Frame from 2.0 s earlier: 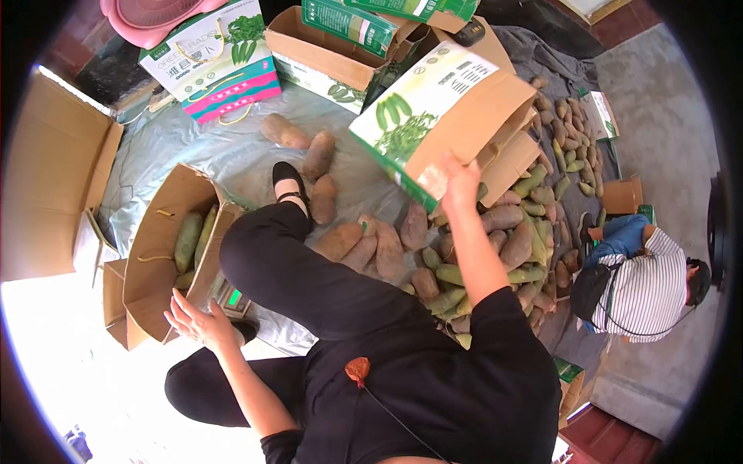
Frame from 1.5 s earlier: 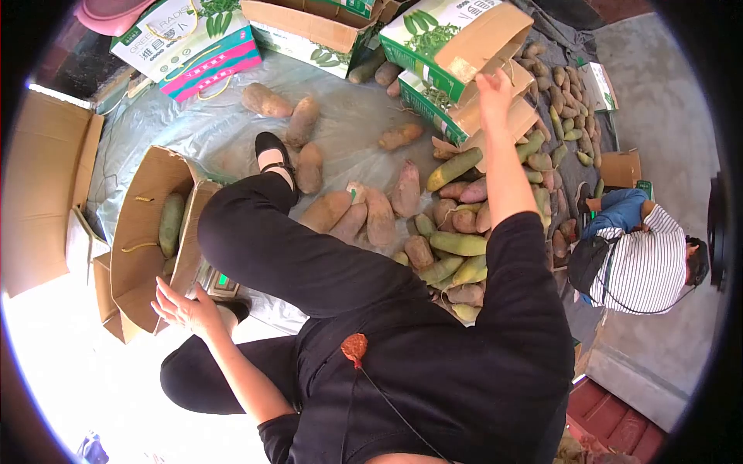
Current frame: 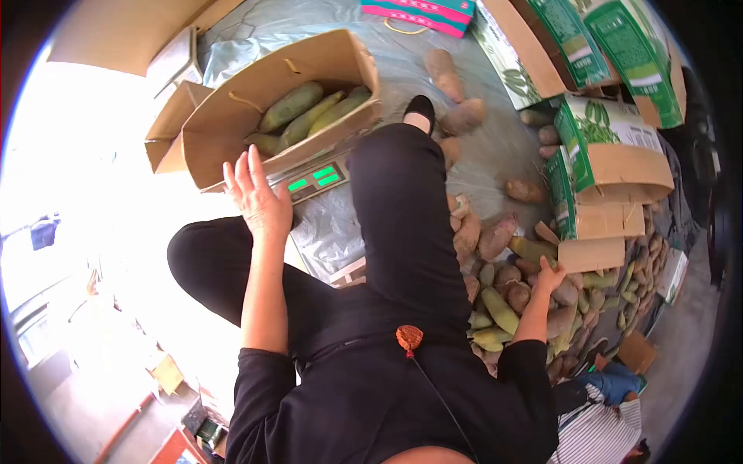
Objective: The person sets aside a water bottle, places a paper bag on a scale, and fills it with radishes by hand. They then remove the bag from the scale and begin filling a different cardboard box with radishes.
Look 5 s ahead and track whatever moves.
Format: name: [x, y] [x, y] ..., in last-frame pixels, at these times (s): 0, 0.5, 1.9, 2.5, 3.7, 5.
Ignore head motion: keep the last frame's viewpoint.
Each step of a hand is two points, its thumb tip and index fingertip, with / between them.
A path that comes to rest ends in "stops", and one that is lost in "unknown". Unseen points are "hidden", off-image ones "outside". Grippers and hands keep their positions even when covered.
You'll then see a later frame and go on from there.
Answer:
green radish with yellowish end: [534, 251] [548, 169] [557, 262] [558, 255] [492, 194] [314, 118]
left hand: [282, 183]/[252, 148] [268, 179]/[219, 160] [279, 173]/[235, 152] [277, 180]/[238, 155] [274, 184]/[235, 157] [407, 340]/[433, 304]
right hand: [543, 256]/[557, 258] [559, 190]/[582, 176] [465, 252]/[466, 247] [547, 264]/[565, 266] [478, 226]/[485, 212] [350, 77]/[353, 47]

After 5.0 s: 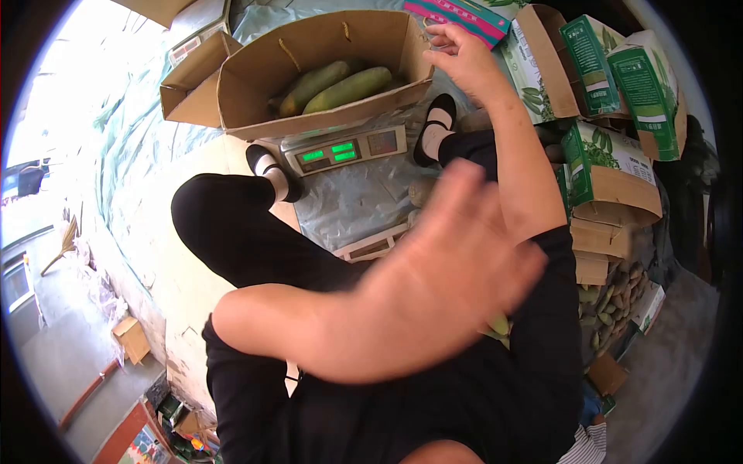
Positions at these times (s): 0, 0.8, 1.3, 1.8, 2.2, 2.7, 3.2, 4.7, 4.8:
open cardboard gift box with yellow handles: [325, 75] [325, 75] [325, 75] [325, 75] [321, 72] [315, 81] [268, 89] [187, 306] [187, 306]
left hand: [477, 283]/[507, 246] [527, 389]/[568, 377] [481, 389]/[502, 358] [304, 129]/[308, 132] [211, 78]/[206, 89] [236, 102]/[224, 121] [197, 121]/[196, 131] [183, 259]/[171, 255] [209, 223]/[198, 215]
right hand: [423, 53]/[428, 30] [424, 59]/[426, 40] [425, 59]/[428, 39] [434, 47]/[439, 36] [422, 42]/[446, 51] [417, 57]/[433, 62] [367, 33]/[384, 39] [160, 172]/[168, 164] [178, 141]/[189, 135]

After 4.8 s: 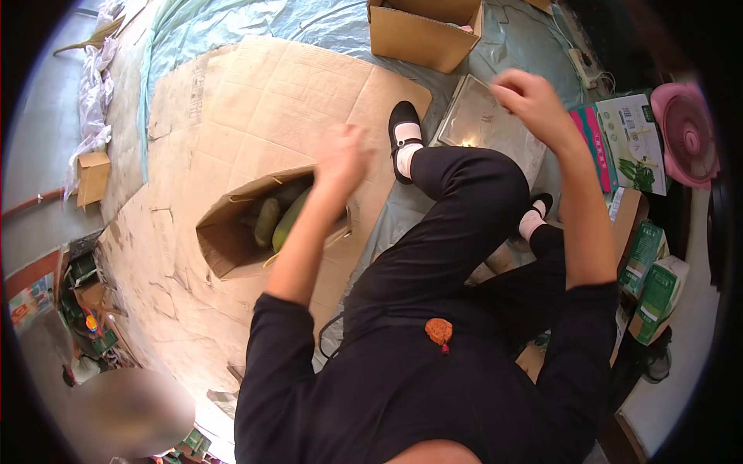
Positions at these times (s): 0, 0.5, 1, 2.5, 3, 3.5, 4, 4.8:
open cardboard gift box with yellow handles: [269, 223] [272, 222] [259, 236] hidden hidden hidden hidden hidden
green and white gift box with yellow handles: [617, 321] [617, 321] [617, 321] [607, 334] [607, 335] [597, 356] [615, 389] [623, 388]
left hand: [366, 152]/[358, 132] [364, 187]/[357, 181] [339, 226]/[333, 219] [550, 150]/[553, 141] [534, 152]/[535, 141] [534, 153]/[536, 142] [539, 159]/[541, 147] [534, 154]/[536, 143]
right hand: [497, 91]/[497, 94] [611, 198]/[608, 195] [600, 241]/[598, 242] [594, 341]/[588, 341] [601, 333]/[601, 332] [599, 376]/[603, 374] [609, 389]/[612, 388] [612, 393]/[613, 393]

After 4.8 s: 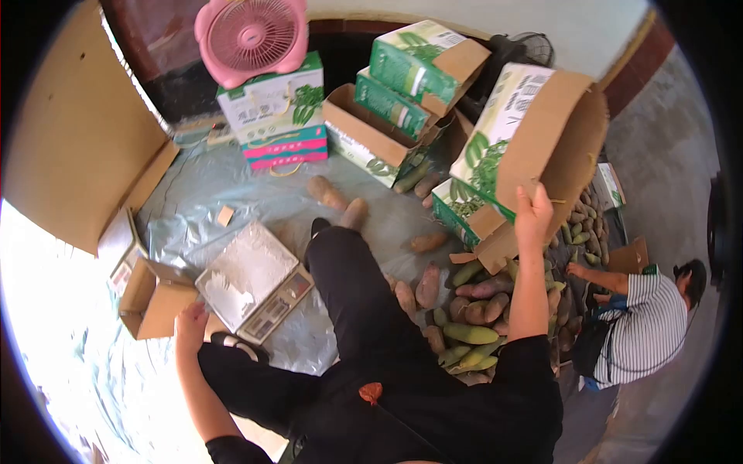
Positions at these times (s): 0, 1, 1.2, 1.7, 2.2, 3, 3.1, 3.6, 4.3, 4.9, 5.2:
green and white gift box with yellow handles: [531, 145] [195, 263] [211, 264] [227, 264] stops
green and white box with taped flaps: [474, 218] [474, 218] [474, 218] [474, 218] [474, 218] [478, 188] [477, 189] [451, 189] [444, 201] stops
long green radish: [526, 280] [526, 280] [526, 280] [526, 280] [526, 280] [526, 280] [526, 280] [526, 280] [526, 280] [520, 282] [498, 274]
left hand: [205, 315]/[202, 305] [205, 328]/[203, 325] [209, 329]/[208, 329] [205, 318]/[204, 316] [198, 312]/[195, 297] [229, 307]/[225, 298] stops
right hand: [520, 187]/[524, 180] [259, 255]/[252, 259] [256, 261]/[257, 262] [368, 192]/[362, 181] [461, 275]/[462, 272] [482, 217]/[484, 214] [484, 215]/[486, 211] [443, 221]/[442, 221] [492, 267]/[496, 261] [513, 282]/[517, 271] [495, 278]/[498, 263]

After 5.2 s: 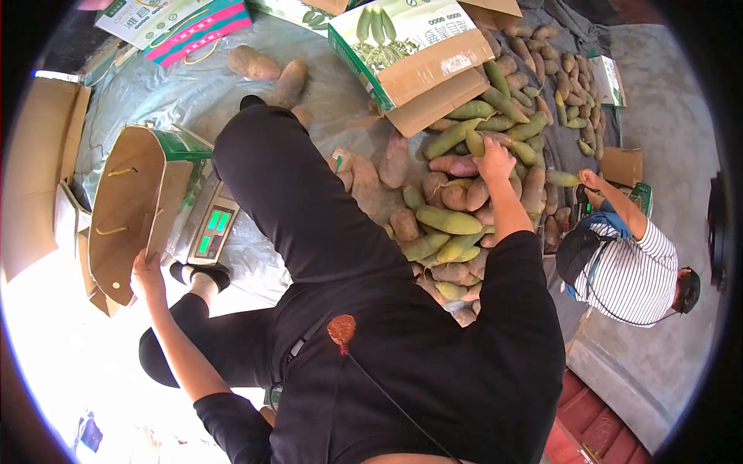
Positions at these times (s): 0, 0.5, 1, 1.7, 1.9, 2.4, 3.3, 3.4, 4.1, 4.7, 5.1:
green and white gift box with yellow handles: [142, 211] [133, 215] [132, 220] [142, 214] [143, 213] [145, 212] [130, 223] [129, 222] [135, 226] [145, 213] [146, 208]
long green radish: [485, 154] [275, 16] [121, 227] hidden hidden hidden hidden hidden hidden hidden hidden
plump light green radish: [448, 219] [448, 219] [448, 219] [448, 219] [448, 219] [460, 226] [346, 92] [267, 65] hidden hidden hidden
right hand: [481, 160]/[486, 141] [262, 50]/[268, 15] [142, 216]/[135, 209] [425, 79]/[424, 79] [462, 140]/[461, 143] [427, 225]/[429, 211] [369, 93]/[387, 68] [309, 60]/[325, 26] [138, 220]/[137, 195] [430, 102]/[434, 99] [445, 137]/[446, 143]

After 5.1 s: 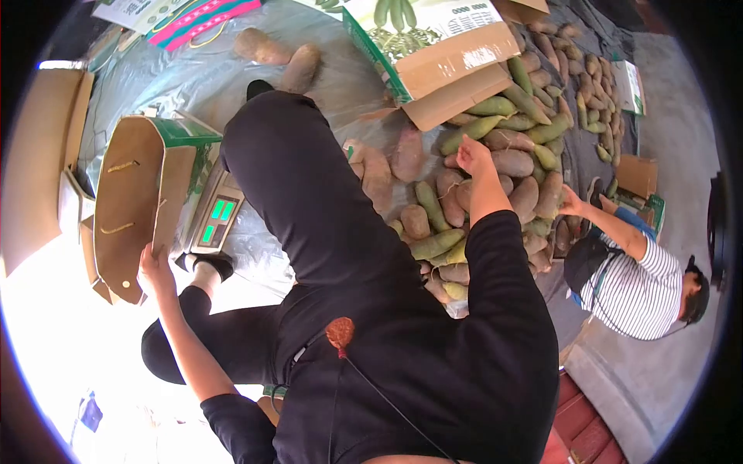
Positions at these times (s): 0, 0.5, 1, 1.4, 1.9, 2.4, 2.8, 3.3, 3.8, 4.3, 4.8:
green and white gift box with yellow handles: [145, 203] [145, 200] [148, 197] [140, 202] [132, 212] [132, 215] [136, 208] [135, 208] [130, 213] stops
green and white box with taped flaps: [432, 49] [432, 49] [432, 49] [432, 49] [432, 49] [432, 49] [432, 49] [441, 31] [534, 20] hidden hidden
tapered green radish: [469, 132] [469, 132] [466, 130] [479, 122] outside [141, 201] [161, 199] stops
right hand: [464, 134]/[464, 141] [455, 128]/[457, 137] [450, 120]/[452, 131] [461, 119]/[473, 115] [206, 19]/outside [87, 180]/[96, 172] [431, 38]/[454, 35] [426, 66]/[432, 62] [550, 94]/[554, 78] unknown

